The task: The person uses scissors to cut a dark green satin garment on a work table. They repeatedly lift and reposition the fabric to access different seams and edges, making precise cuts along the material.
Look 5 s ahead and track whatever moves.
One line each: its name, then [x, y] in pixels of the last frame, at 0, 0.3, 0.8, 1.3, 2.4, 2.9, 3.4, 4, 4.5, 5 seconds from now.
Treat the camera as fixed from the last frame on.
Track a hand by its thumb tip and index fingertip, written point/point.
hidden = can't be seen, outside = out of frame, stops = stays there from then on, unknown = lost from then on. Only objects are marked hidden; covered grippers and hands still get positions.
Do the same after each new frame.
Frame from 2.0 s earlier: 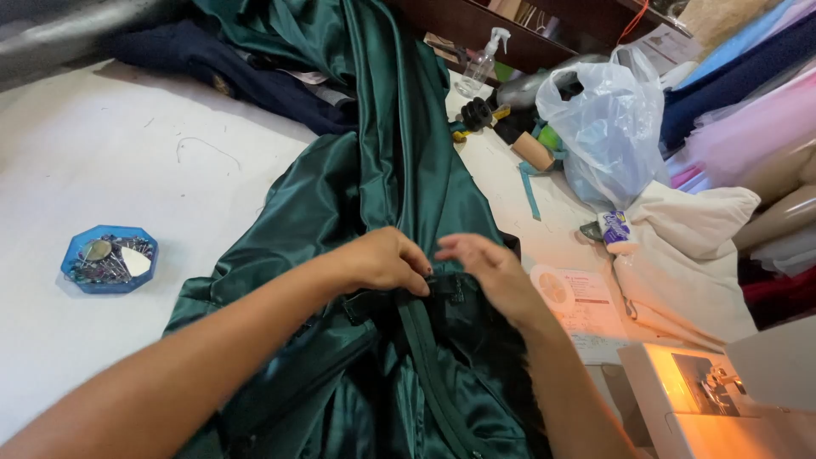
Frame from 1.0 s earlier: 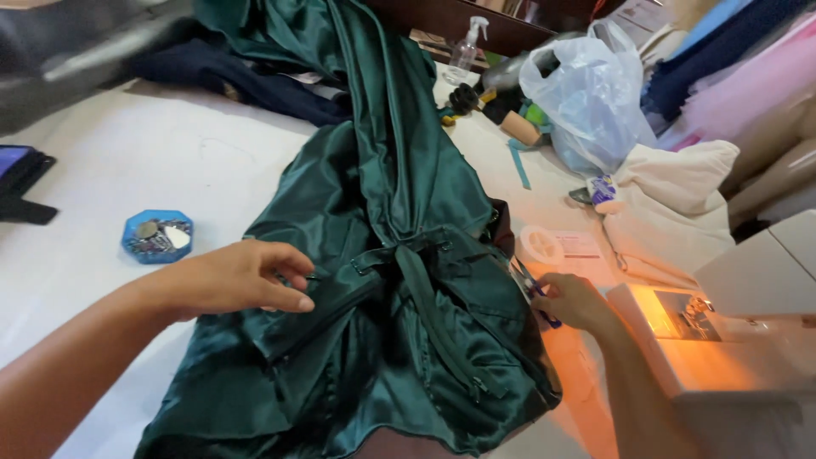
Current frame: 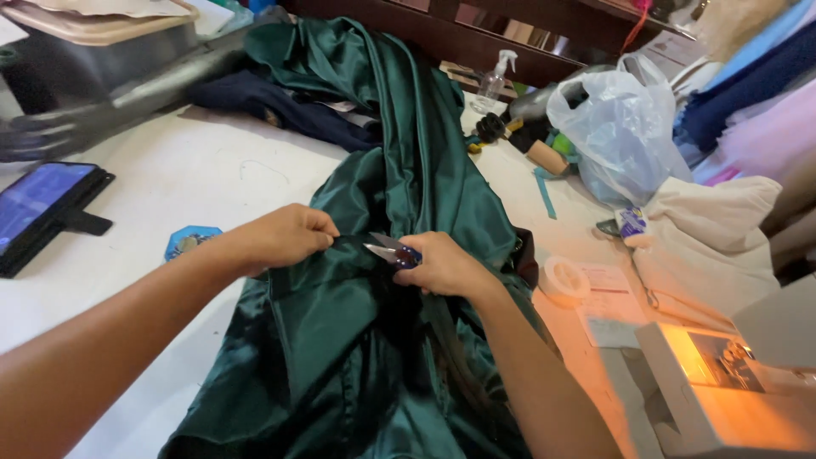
dark green satin dress: [383, 274] [367, 263] [375, 260] [367, 260] [432, 189] [370, 243] [389, 230] [385, 234] [381, 242] [382, 253]
blue-handled thread snips: [398, 254] [416, 238] [438, 213] [468, 167] [618, 274] [437, 426] [437, 231] [540, 385] [446, 283] [473, 408]
left hand: [331, 242]/[337, 251] [344, 211]/[348, 215] [342, 247]/[272, 159] [244, 286]/[233, 274] [325, 156]/[340, 153] [215, 309]/[234, 310] [367, 218]/[365, 189] [348, 198]/[341, 164] [383, 351]/[387, 277] [381, 417]/[398, 383]
right hand: [398, 277]/[397, 269] [397, 264]/[404, 262] [411, 231]/[419, 228] [434, 176]/[446, 182] [588, 255]/[583, 290] [436, 415]/[423, 404] [428, 251]/[450, 236] [536, 410]/[547, 390] [426, 300]/[439, 260] [455, 416]/[437, 400]

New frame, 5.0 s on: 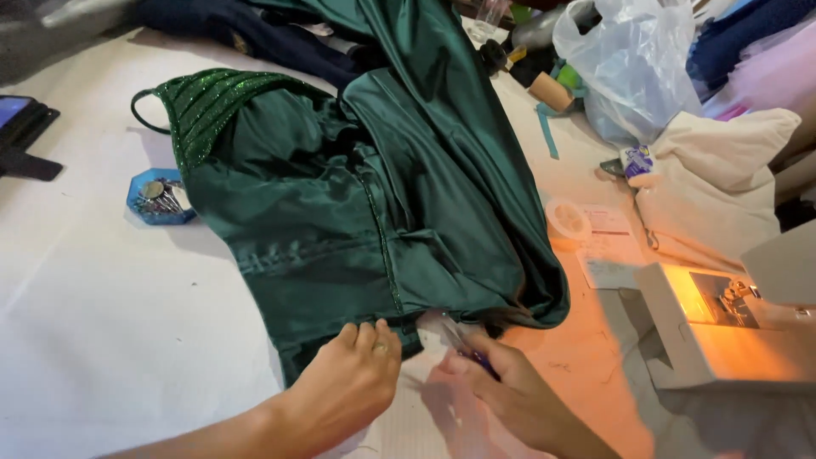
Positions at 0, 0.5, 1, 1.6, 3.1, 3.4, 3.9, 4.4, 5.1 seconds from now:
blue-handled thread snips: [468, 349] [430, 361] [454, 338] [473, 328] [440, 382] [441, 381] [440, 377] stops
left hand: [374, 360]/[391, 326] [382, 380]/[377, 397] outside [408, 339]/[415, 339] [416, 349]/[418, 355] stops
right hand: [450, 357]/[432, 342] [420, 355]/[417, 332] [427, 322]/[426, 320] [439, 329]/[448, 302] [431, 388]/[448, 404] [432, 383]/[445, 397] [430, 381]/[449, 398] stops

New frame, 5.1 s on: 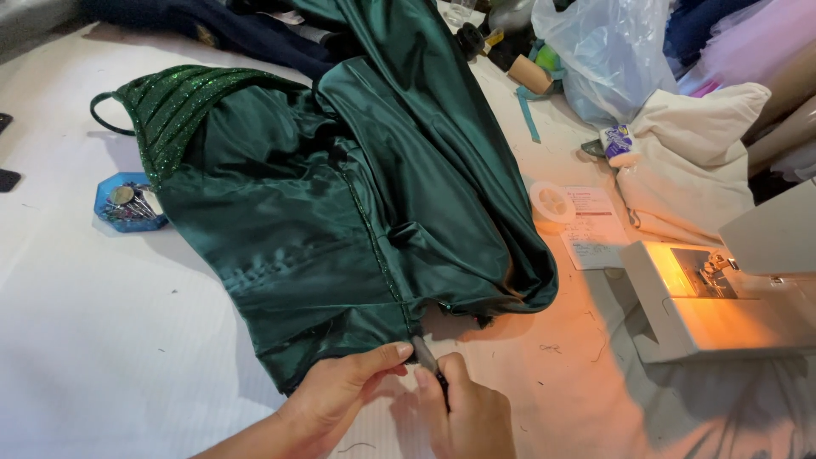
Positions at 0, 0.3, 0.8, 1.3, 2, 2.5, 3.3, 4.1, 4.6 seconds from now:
blue-handled thread snips: [431, 365] [481, 343] [420, 370] [443, 308] [443, 308] [447, 360] [436, 352] stops
left hand: [407, 347]/[410, 351] [405, 342]/[405, 362] [400, 343]/[411, 356] [401, 336]/[410, 340] [405, 333]/[399, 311] [409, 311]/[407, 323] [412, 319]/[404, 326] stops
right hand: [423, 369]/[440, 387] [427, 349]/[439, 332] [433, 326]/[417, 323] [423, 296]/[425, 308] [424, 307]/[423, 323] [446, 369]/[445, 376] [432, 354]/[442, 374] [430, 350]/[450, 376] [431, 352]/[450, 370]

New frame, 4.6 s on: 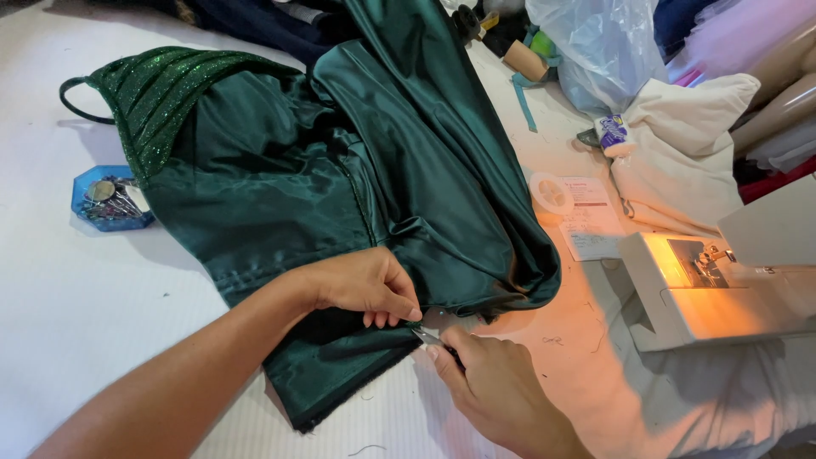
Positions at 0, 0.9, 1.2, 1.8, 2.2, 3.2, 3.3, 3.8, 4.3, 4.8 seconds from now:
dark green satin dress: [357, 185] [357, 183] [358, 185] [360, 186] [365, 187] [378, 140] [384, 135] [436, 159] [372, 168] [436, 147]
blue-handled thread snips: [441, 346] [460, 348] [451, 345] [446, 343] [486, 353] [637, 165] [652, 136] [548, 182] [458, 222] [554, 80]
left hand: [418, 318]/[409, 325] [418, 309]/[411, 318] [418, 312]/[410, 320] [417, 317]/[410, 323] [430, 353]/[418, 316] [365, 190]/[378, 155] [358, 179]/[367, 161] [618, 126]/[591, 109] [289, 120]/[328, 152] [418, 182]/[454, 196]
right hand: [436, 348]/[455, 366] [451, 350]/[466, 370] [443, 345]/[462, 367] [441, 346]/[462, 371] [473, 364]/[471, 347] [604, 177]/[605, 157] [613, 143]/[621, 126] outside [454, 242]/[465, 195] [527, 99]/[524, 80]

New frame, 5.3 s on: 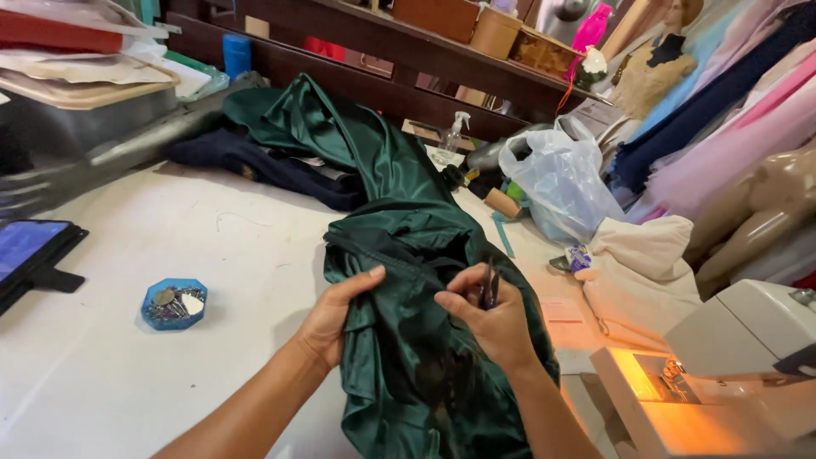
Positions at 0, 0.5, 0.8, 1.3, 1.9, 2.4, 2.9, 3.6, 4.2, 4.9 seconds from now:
dark green satin dress: [414, 268] [404, 273] [412, 275] [387, 300] [379, 298] [370, 300] [381, 304] [382, 292] stops
blue-handled thread snips: [490, 288] [497, 275] [555, 270] [482, 328] [488, 322] [511, 318] [478, 320] [473, 325] [467, 332] [473, 340]
left hand: [386, 271]/[406, 273] [326, 219]/[334, 213] [322, 222]/[324, 191] [285, 313]/[248, 283] [191, 294]/[198, 273] [175, 310]/[175, 285] [316, 298]/[320, 277] [397, 332]/[403, 322] [422, 327]/[416, 325] [406, 336]/[388, 340]
right hand: [437, 296]/[448, 286] [470, 278]/[471, 272] [521, 266]/[518, 267] [452, 332]/[458, 330] [461, 329]/[469, 338] [484, 327]/[490, 330] [449, 323]/[452, 327] [438, 341]/[448, 324] [444, 330]/[442, 329] [444, 332]/[449, 334]

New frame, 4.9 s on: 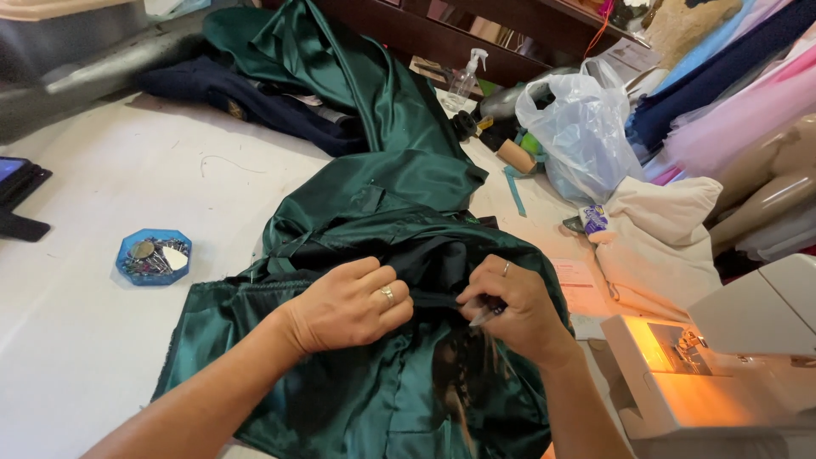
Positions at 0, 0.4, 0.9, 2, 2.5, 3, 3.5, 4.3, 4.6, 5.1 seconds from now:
blue-handled thread snips: [487, 311] [494, 299] [490, 288] [500, 278] [513, 276] [465, 338] [457, 348] stops
left hand: [415, 307]/[394, 309] [416, 291]/[402, 290] [403, 300]/[409, 309] [403, 291]/[417, 281] [409, 297]/[423, 294] [417, 302]/[433, 288] [409, 292]/[427, 290] stops
right hand: [455, 300]/[461, 304] [457, 305]/[466, 302] [461, 286]/[460, 298] [479, 284]/[470, 257] [508, 289]/[481, 285] [454, 305]/[432, 335] [444, 311]/[428, 344] stops

